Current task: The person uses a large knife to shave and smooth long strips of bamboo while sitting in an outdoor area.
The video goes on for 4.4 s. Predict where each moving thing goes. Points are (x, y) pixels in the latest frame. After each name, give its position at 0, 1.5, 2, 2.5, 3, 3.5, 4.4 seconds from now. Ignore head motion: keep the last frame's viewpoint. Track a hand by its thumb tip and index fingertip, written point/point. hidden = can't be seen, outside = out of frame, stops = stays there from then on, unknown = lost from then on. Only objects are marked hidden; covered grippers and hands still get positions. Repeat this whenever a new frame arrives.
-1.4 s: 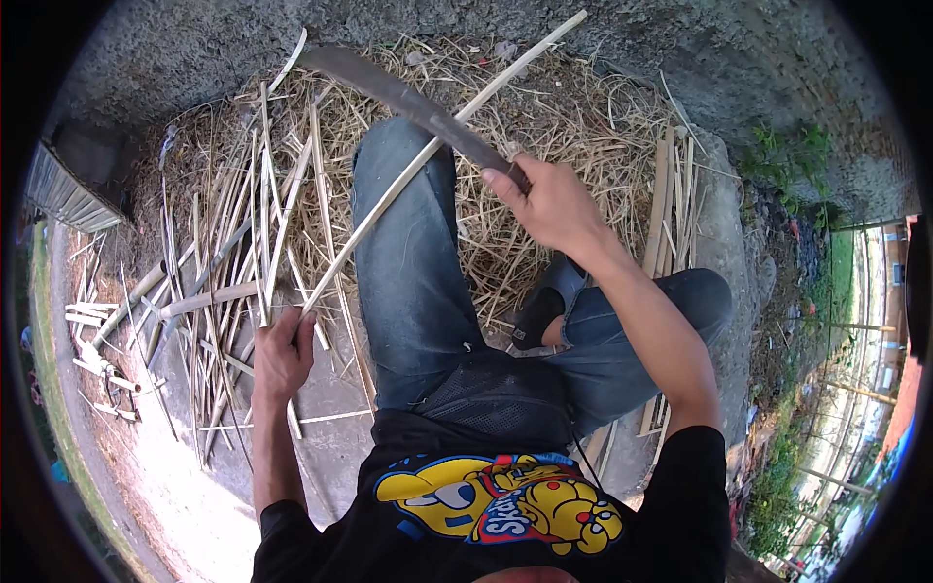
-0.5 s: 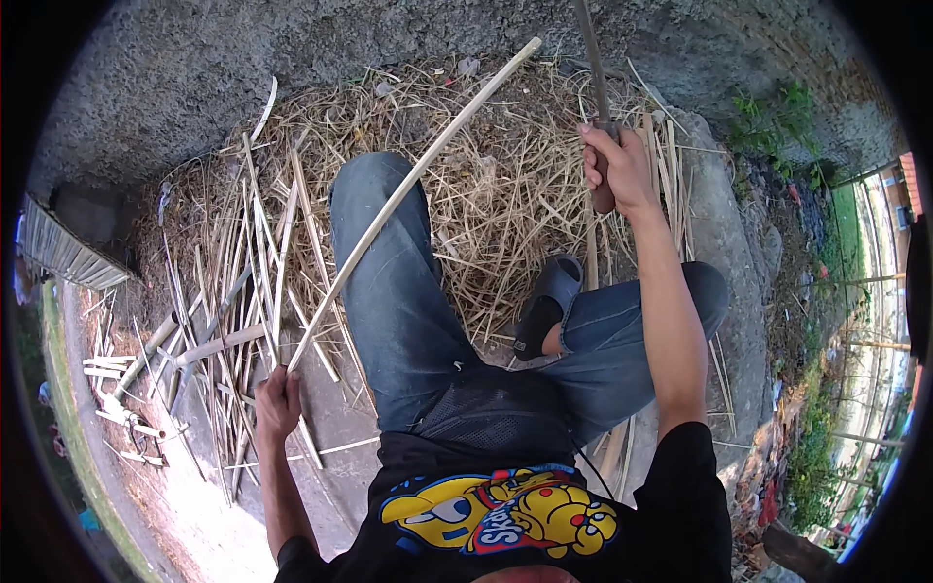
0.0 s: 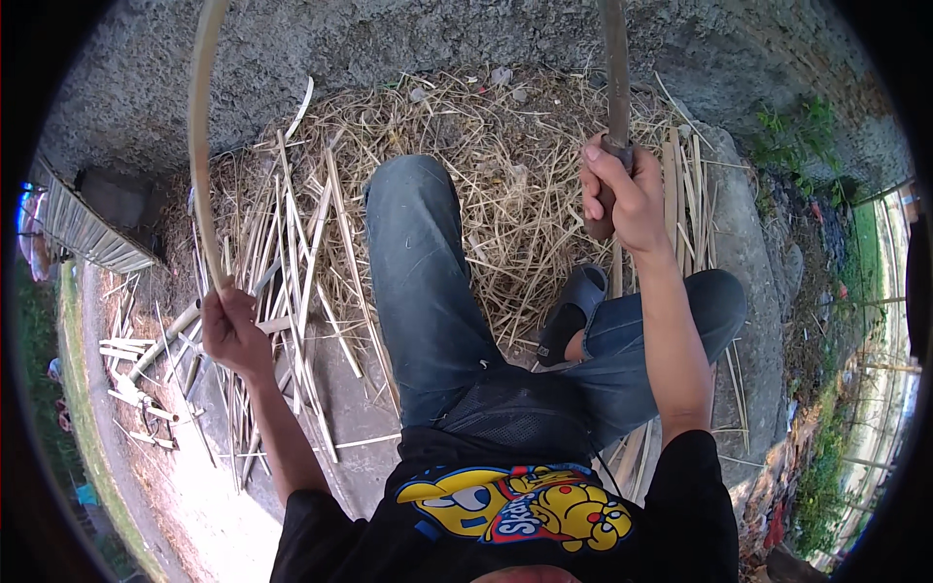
large knife with wooden handle: (618, 87) (603, 136) (400, 248) (407, 212) (477, 144) (572, 111) (620, 90)
long pale bamboo strip: (198, 131) (469, 229) (460, 207) (459, 207) (457, 216) (461, 207) (443, 202)
left hand: (223, 288)/(230, 281) (352, 335)/(345, 345) (376, 309)/(372, 331) (372, 316)/(370, 340) (350, 352)/(349, 375) (351, 344)/(347, 369) (343, 347)/(346, 362)
right hand: (588, 145)/(588, 159) (551, 174)/(567, 189) (462, 268)/(502, 250) (475, 241)/(511, 227) (527, 191)/(560, 186) (581, 147)/(595, 184) (625, 126)/(626, 167)

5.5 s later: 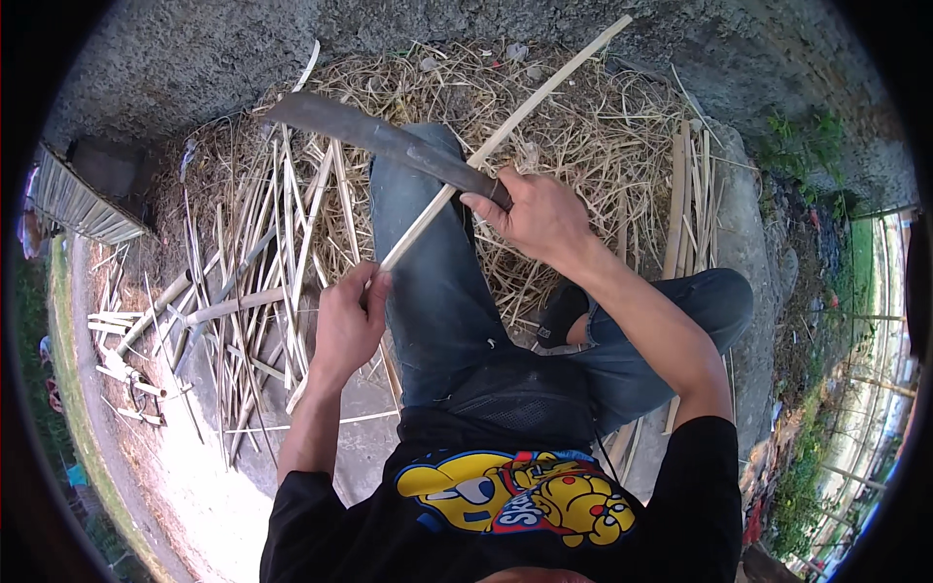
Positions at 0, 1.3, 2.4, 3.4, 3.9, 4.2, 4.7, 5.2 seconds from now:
large knife with wooden handle: (408, 150) (503, 102) (670, 101) (622, 92) (656, 83) (496, 104) (712, 78) (415, 187)
long pale bamboo strip: (475, 162) (469, 170) (462, 196) (455, 181) (441, 189) (436, 183) (435, 165) (466, 158)
left hand: (380, 270)/(372, 280) (342, 326)/(340, 343) (322, 345)/(318, 364) (318, 349)/(315, 366) (316, 349)/(314, 366) (315, 340)/(315, 353) (323, 332)/(327, 336) (374, 273)/(368, 265)
right hand: (474, 192)/(515, 182) (538, 166)/(558, 189) (660, 118)/(655, 151) (632, 120)/(641, 150) (657, 99)/(648, 135) (555, 153)/(583, 169) (708, 103)/(692, 135) (491, 213)/(525, 208)

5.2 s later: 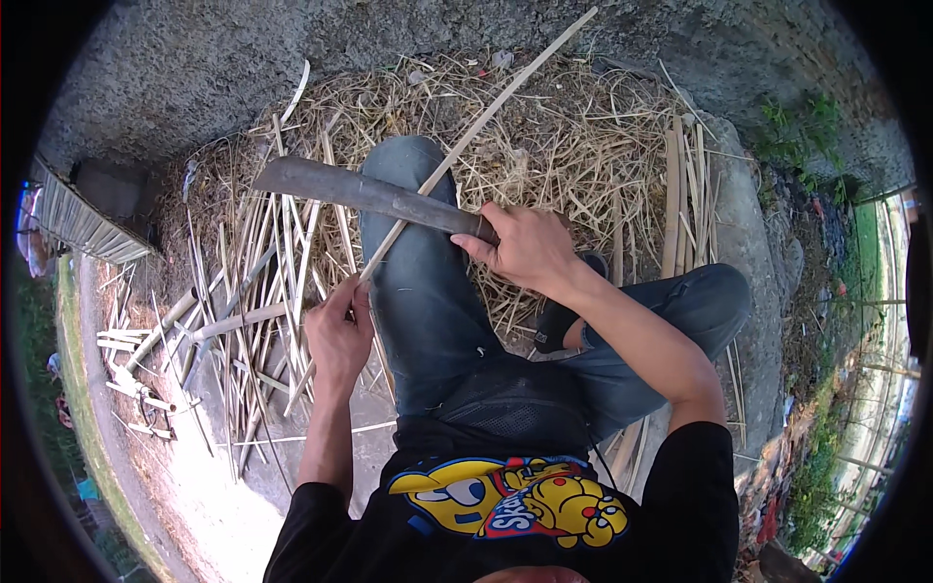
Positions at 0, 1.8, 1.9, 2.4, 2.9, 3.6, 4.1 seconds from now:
large knife with wooden handle: (394, 201) (664, 52) (651, 53) (607, 54) (605, 126) (608, 99) (579, 123)
long pale bamboo strip: (442, 169) hidden hidden (662, 129) (553, 154) outside (494, 9)
left hand: (358, 285)/(353, 278) outside outside (617, 44)/(625, 53) (568, 165)/(598, 166) outside outside
right hand: (467, 221)/(504, 215) (642, 92)/(640, 122) (636, 93)/(635, 121) (596, 112)/(582, 128) (571, 122)/(567, 129) (569, 140)/(574, 155) (553, 160)/(558, 174)

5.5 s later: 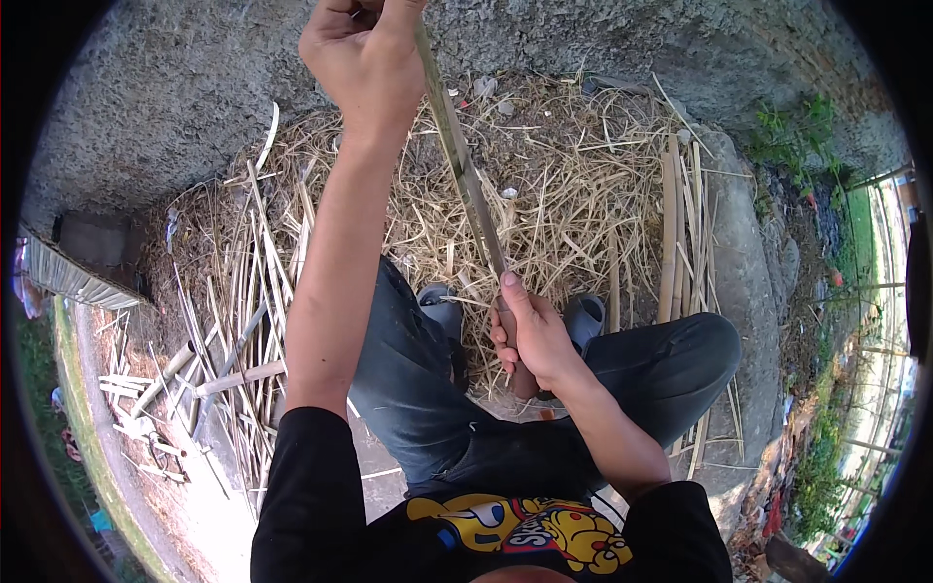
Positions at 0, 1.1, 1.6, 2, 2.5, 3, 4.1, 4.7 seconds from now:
large knife with wooden handle: (478, 211) (475, 269) (461, 244) (436, 227) (408, 195) (415, 190) (458, 253) (474, 265)
long pale bamboo strip: (445, 124) (411, 140) (394, 158) (376, 155) (391, 160) (387, 161) (383, 171) (372, 172)
left hand: outside/(392, 11) outside/(317, 39) (263, 16)/(264, 59) (236, 27)/(257, 34) (244, 28)/(291, 66) (255, 36)/(298, 77) (234, 54)/(287, 74) (211, 66)/(263, 85)
right hand: (514, 264)/(492, 316) (478, 277)/(471, 315) (464, 271)/(463, 297) (442, 244)/(439, 281) (433, 253)/(433, 305) (437, 252)/(433, 292) (458, 258)/(461, 289) (475, 277)/(472, 308)

